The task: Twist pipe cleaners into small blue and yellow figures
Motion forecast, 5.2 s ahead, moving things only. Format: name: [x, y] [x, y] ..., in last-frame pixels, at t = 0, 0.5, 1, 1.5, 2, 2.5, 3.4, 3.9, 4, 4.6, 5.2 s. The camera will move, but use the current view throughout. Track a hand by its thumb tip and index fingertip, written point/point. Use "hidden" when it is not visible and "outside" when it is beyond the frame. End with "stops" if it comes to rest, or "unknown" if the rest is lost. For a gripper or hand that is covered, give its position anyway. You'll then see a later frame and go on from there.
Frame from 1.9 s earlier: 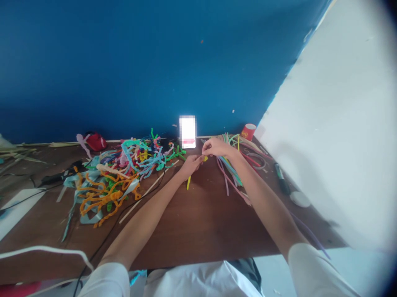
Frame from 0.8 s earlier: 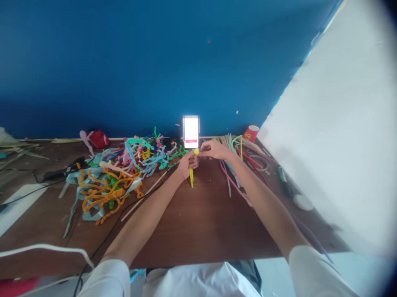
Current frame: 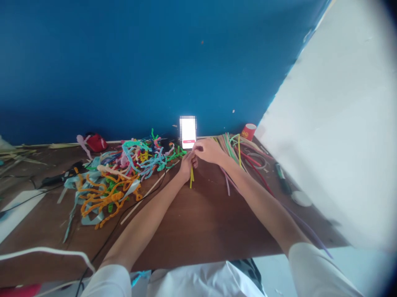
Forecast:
yellow pipe cleaner figure: [192, 168] [191, 167] [189, 168] [190, 166] [191, 166] [191, 165] [189, 147] [193, 146] [194, 147] [200, 146] [200, 148]
left hand: [197, 152]/[193, 158] [192, 151]/[192, 157] [193, 151]/[193, 159] [190, 149]/[197, 157] [197, 151]/[197, 156] [195, 150]/[198, 156] [194, 149]/[198, 152] [200, 155]/[199, 151] [201, 156]/[200, 151] [200, 153]/[200, 156] [200, 153]/[200, 156]
right hand: [198, 151]/[194, 154] [196, 152]/[195, 149] [197, 152]/[192, 151] [198, 149]/[196, 151] [199, 150]/[198, 151] [197, 151]/[193, 150] [195, 153]/[199, 161] [221, 147]/[220, 145] [220, 148]/[221, 147] [221, 149]/[220, 147] [204, 143]/[204, 148]

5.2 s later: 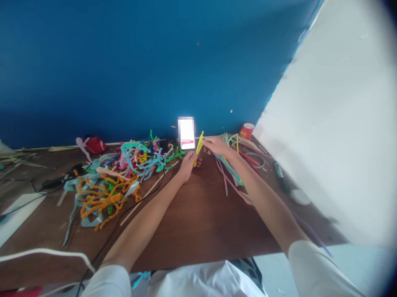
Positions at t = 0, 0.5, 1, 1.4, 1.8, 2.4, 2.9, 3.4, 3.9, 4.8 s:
right hand: [202, 143]/[203, 148] [199, 146]/[202, 150] [198, 148]/[200, 151] [198, 148]/[199, 151] [197, 151]/[200, 154] [200, 151]/[198, 152] [196, 154]/[193, 155] [194, 154]/[195, 154] [206, 148]/[200, 144] [204, 146]/[198, 138]

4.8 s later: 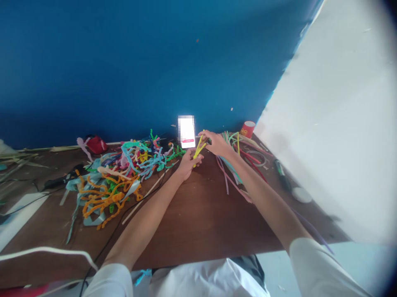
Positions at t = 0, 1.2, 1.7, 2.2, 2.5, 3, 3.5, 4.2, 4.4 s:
left hand: [202, 156]/[198, 152] [197, 151]/[193, 152] [195, 150]/[198, 153] [198, 154]/[197, 154] [197, 154]/[196, 153] [197, 154]/[194, 152] [201, 155]/[199, 155] [193, 152]/[192, 155] [193, 151]/[191, 155]
right hand: [205, 145]/[198, 137] [202, 143]/[201, 144] [204, 141]/[203, 142] unknown

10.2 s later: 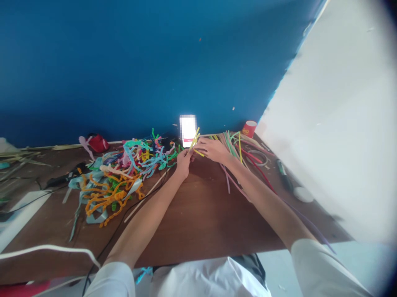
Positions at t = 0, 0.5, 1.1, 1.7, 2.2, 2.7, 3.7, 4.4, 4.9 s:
right hand: [199, 150]/[194, 150] [197, 149]/[197, 153] [198, 149]/[202, 154] [199, 150]/[194, 151] [195, 149]/[198, 153] [195, 148]/[200, 153] [198, 151]/[193, 151] [195, 149]/[198, 155] [197, 149]/[199, 153]

